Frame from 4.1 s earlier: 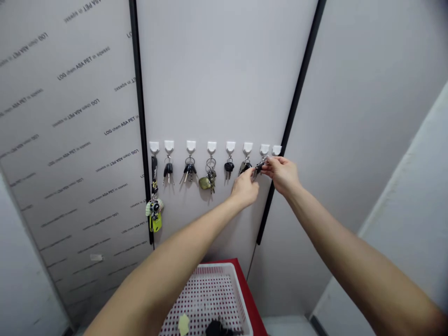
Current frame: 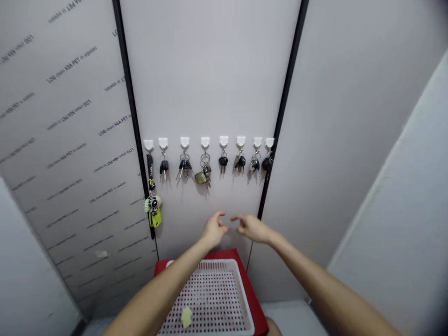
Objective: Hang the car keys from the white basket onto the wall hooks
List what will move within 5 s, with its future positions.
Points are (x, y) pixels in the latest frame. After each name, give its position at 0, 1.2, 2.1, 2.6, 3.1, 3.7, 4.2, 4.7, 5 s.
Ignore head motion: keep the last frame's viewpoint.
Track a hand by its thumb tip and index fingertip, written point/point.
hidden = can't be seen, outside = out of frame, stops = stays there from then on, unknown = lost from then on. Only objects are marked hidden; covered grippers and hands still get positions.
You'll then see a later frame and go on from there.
key bunch with brass ornament: (203, 175) (203, 175) (203, 175) (203, 175) (203, 175) (205, 172) (207, 152) (199, 229) (194, 281)
black and silver keys with fob: (239, 162) (239, 162) (239, 162) (239, 162) (239, 162) (243, 159) (247, 131) (214, 244) (215, 262)
large black car key bunch: (267, 163) (267, 163) (276, 157) (251, 207) (224, 263) (214, 277) (214, 277) (214, 277) hidden
left hand: (227, 227)/(226, 212) (210, 229)/(205, 204) (216, 297)/(212, 288) (220, 301)/(215, 290) (215, 299)/(212, 291) (209, 176)/(199, 169) (214, 145)/(215, 144) (208, 230)/(209, 230) (185, 185)/(177, 174)
right hand: (242, 222)/(230, 213) (246, 182)/(249, 168) (285, 149)/(277, 154) unknown

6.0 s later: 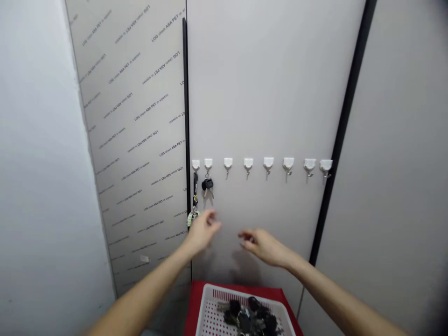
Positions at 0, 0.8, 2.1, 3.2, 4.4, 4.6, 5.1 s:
lanyard keychain with neon yellow tag: (194, 211) (185, 214) (218, 316) (218, 316) (222, 291) (212, 249) (192, 218)
left hand: (218, 226)/(216, 216) (197, 184)/(199, 188) (229, 215)/(234, 242) (240, 261)/(235, 276) (221, 267)/(228, 274) (212, 227)/(215, 235) (194, 195)/(197, 199)
right hand: (243, 242)/(237, 239) (206, 180)/(204, 181) (266, 219)/(266, 247) (251, 255)/(258, 281) (218, 246)/(219, 258) (207, 207)/(205, 214) (192, 179)/(194, 186)

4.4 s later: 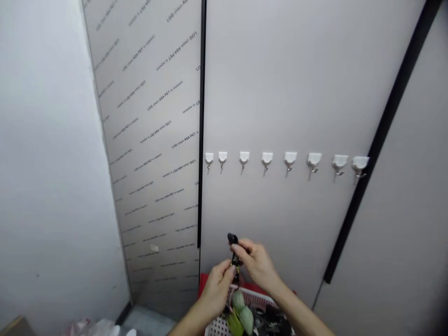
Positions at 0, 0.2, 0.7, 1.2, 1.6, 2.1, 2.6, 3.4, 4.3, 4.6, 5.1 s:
lanyard keychain with neon yellow tag: (237, 291) (228, 247) (205, 213) (207, 211) stops
black keys with metal clip: hidden hidden hidden hidden (241, 311) (244, 320) (244, 306) (223, 182) (219, 187) stops
key bunch with brass ornament: hidden hidden hidden hidden hidden hidden hidden (248, 324) (248, 324) (247, 323) (242, 300)
left hand: (236, 266)/(242, 273) (227, 224)/(231, 232) (208, 189)/(210, 193) (208, 206)/(203, 193) (231, 291)/(236, 279) (236, 306)/(242, 307) (246, 294)/(252, 296) (224, 172)/(227, 180) (243, 305)/(245, 291) (241, 328)/(242, 312) (237, 297)/(237, 288)
right hand: (234, 244)/(234, 256) (222, 203)/(220, 210) (205, 173)/(207, 180) (221, 216)/(220, 215) (249, 316)/(244, 304) (253, 321)/(250, 314) (246, 283)/(244, 289) (223, 171)/(224, 169) (256, 314)/(252, 310) (254, 335)/(247, 313) (252, 330)/(249, 325)

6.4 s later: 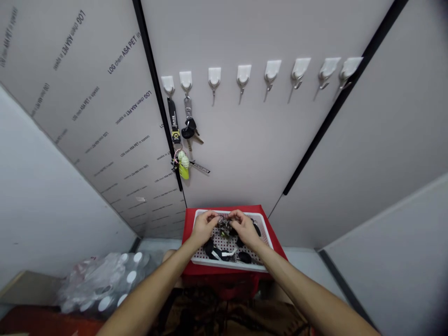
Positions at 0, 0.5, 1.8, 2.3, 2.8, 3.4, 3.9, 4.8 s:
black keys on large ring: (217, 253) (217, 253) (217, 253) (217, 253) (212, 244) (226, 213) (221, 202) (238, 103)
key bunch with brass ornament: (223, 225) (218, 217) (213, 124) stops
white perforated plastic basket: (232, 239) (226, 225) (228, 230) stops
left hand: (220, 218)/(221, 221) (214, 206)/(216, 208) (212, 135)/(207, 122) (213, 234)/(215, 226) (208, 220)/(214, 216) (223, 219)/(227, 212) (224, 196)/(224, 198) (240, 111)/(238, 91)
right hand: (232, 223)/(229, 218) (231, 213)/(223, 210) (225, 108)/(223, 106) (228, 229)/(223, 223) (220, 243)/(220, 238) (232, 203)/(233, 208) (227, 199)/(224, 196) (245, 87)/(243, 89)

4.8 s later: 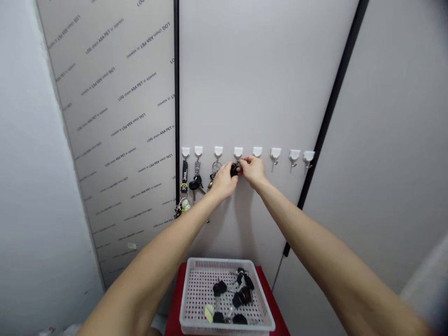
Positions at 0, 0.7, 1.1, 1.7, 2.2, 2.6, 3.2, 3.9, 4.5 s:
small black key set: (220, 288) (221, 286) (219, 277) (222, 274) (250, 177) (255, 170) stops
black and silver keys with fob: (242, 297) (242, 297) (242, 297) (242, 297) (242, 297) (242, 297) (239, 296) (232, 272) (236, 274)
left hand: (236, 178)/(235, 164) (216, 296)/(220, 285) (216, 279)/(217, 270) (219, 268)/(220, 262) (248, 190)/(246, 181) (254, 187)/(255, 177) (222, 276)/(226, 263) (233, 286)/(233, 262) (229, 268)/(228, 265)
right hand: (239, 162)/(238, 163) (228, 298)/(223, 285) (225, 282)/(220, 273) (224, 268)/(226, 273) (253, 175)/(255, 180) (259, 166)/(259, 167) (240, 285)/(233, 280) (234, 261)/(234, 262) (235, 274)/(227, 263)

